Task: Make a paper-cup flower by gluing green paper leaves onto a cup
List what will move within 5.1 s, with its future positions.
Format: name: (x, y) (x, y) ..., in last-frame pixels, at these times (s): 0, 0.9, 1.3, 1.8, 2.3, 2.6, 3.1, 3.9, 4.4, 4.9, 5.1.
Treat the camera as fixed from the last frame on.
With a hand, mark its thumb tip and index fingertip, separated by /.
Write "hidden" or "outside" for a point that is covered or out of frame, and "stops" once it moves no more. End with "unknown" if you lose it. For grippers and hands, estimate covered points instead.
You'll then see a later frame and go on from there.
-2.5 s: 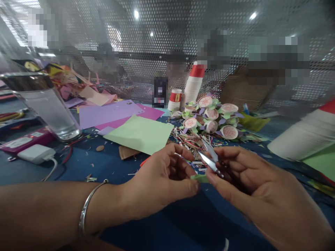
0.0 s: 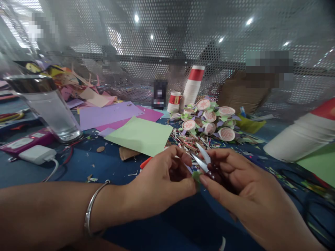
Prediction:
thread snips with dark red handles: (213, 168) (212, 166) (212, 166) (214, 166) (212, 167) (210, 168) (209, 178) (217, 190) hidden hidden hidden
small stack of green paper leaves: (196, 177) (195, 169) (195, 174) (197, 173) (194, 175) (192, 168) (189, 157) (188, 182) (187, 196) (188, 195) (190, 195)
white cup base with paper petals: (170, 150) (170, 150) (170, 150) (170, 150) (170, 150) (170, 150) (170, 150) (170, 150) (171, 154) (175, 152) (179, 149)
left hand: (206, 187)/(191, 168) (201, 174)/(188, 171) (198, 182)/(193, 179) (201, 175)/(192, 176) (193, 181)/(190, 178) (191, 184)/(191, 181) (189, 155)/(182, 158) (189, 190)/(193, 191) (174, 155)/(170, 140) (176, 162)/(178, 145) (177, 159)/(182, 142)
right hand: (195, 179)/(198, 158) (196, 175)/(197, 156) (195, 174)/(194, 158) (199, 168)/(197, 156) (197, 171)/(198, 157) (196, 172)/(195, 161) (203, 180)/(197, 174) (197, 184)/(200, 199) (196, 196)/(198, 208) (195, 195)/(196, 201) (201, 180)/(197, 188)

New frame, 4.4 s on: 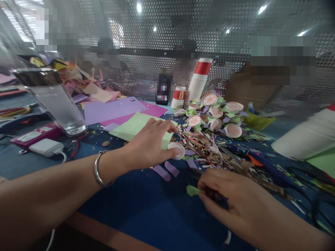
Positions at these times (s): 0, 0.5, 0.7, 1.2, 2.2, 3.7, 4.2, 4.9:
white cup base with paper petals: (176, 150) (181, 147) (185, 145) (185, 150) (200, 151) (180, 134) (187, 136) (191, 141)
blue hot glue gun: (267, 163) (267, 163) (267, 163) hidden hidden hidden hidden (276, 143)
left hand: (180, 150)/(176, 135) (181, 158)/(183, 141) (182, 154)/(188, 137) (178, 157)/(192, 143) (200, 149)/(195, 149) (184, 133)/(181, 132) (188, 134)/(187, 135) (191, 137)/(189, 137)
right hand: (202, 191)/(204, 203) (201, 190)/(202, 195) (207, 175)/(203, 183) (208, 170)/(202, 171) (217, 155)/(213, 151) unknown

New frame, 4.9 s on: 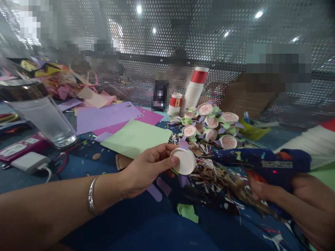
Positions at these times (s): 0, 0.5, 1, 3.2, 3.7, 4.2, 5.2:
blue hot glue gun: (270, 164) (268, 164) (267, 165) (269, 168) (270, 168) (278, 155) hidden
left hand: (183, 156)/(182, 153) (183, 158)/(182, 156) (183, 159)/(182, 153) (182, 156)/(178, 156) (184, 157)/(178, 153) (182, 155)/(181, 155) (176, 156)/(182, 162)

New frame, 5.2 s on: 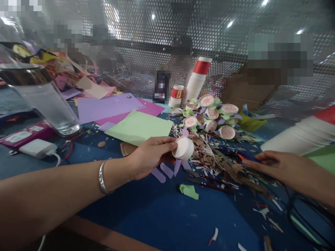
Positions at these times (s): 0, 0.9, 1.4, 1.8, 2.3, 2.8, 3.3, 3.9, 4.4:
white cup base with paper petals: (183, 148) (183, 147) (183, 147) (185, 150) (192, 162) (196, 164) (197, 165) (197, 166) (190, 152)
green paper leaf: hidden hidden hidden (198, 178) (216, 158) (215, 159) (216, 160) (215, 158) (202, 143)
left hand: (180, 143)/(185, 148) (179, 142)/(184, 146) (180, 143)/(181, 147) (182, 150)/(182, 147) (188, 164)/(184, 156) (192, 167)/(187, 158) (188, 169)/(189, 162) (191, 171)/(189, 164) (188, 159)/(181, 151)

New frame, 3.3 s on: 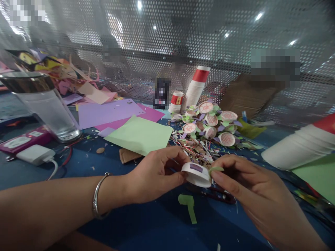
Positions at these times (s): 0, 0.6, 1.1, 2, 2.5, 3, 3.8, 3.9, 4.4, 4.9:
white cup base with paper petals: (196, 174) (197, 175) (190, 161) (185, 157) (191, 171) (193, 174) (195, 178) (195, 178) (195, 177) (192, 162)
green paper leaf: (216, 169) (215, 168) (202, 151) (193, 143) (198, 158) (195, 160) (196, 164) (196, 163) (196, 160) (197, 145)
green paper leaf: (192, 215) (192, 215) (192, 215) (203, 200) (214, 174) (215, 173) (214, 170) (215, 170) (214, 168) (211, 158)
left hand: (188, 179)/(188, 171) (190, 181)/(189, 174) (187, 168)/(181, 159) (182, 163)/(177, 155) (193, 180)/(183, 166) (199, 188)/(183, 171) (202, 192)/(183, 174) (203, 192)/(183, 174) (202, 191)/(184, 173) (193, 167)/(196, 162)
right hand: (211, 170)/(210, 178) (210, 169)/(208, 174) (213, 164)/(209, 164) (203, 188)/(207, 197) (216, 168)/(221, 170) (217, 166)/(224, 167) (211, 172)/(216, 170) (211, 172)/(214, 169) (210, 170)/(212, 164) (217, 159)/(214, 155)

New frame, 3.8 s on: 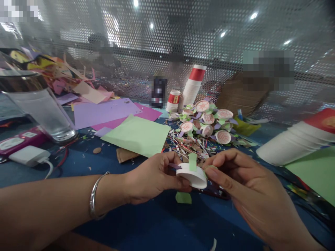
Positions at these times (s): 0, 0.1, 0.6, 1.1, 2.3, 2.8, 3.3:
white cup base with paper petals: (192, 176) (191, 175) (191, 174) (189, 160) (194, 172) (177, 147) (181, 164)
green paper leaf: (193, 162) (192, 161) (192, 158) (193, 143) hidden hidden hidden
green paper leaf: (209, 167) (210, 167) (209, 165) (206, 155) hidden hidden hidden
left hand: (198, 189)/(180, 171) (199, 189)/(180, 172) (198, 187)/(181, 171) (189, 165)/(193, 160) (198, 174)/(189, 150) (178, 146)/(173, 143) (185, 161)/(184, 158)
right hand: (207, 169)/(212, 167) (207, 169)/(210, 166) (206, 167)/(208, 161) (213, 156)/(210, 153) (201, 168)/(199, 164) (186, 187)/(186, 189) (194, 181)/(191, 186)

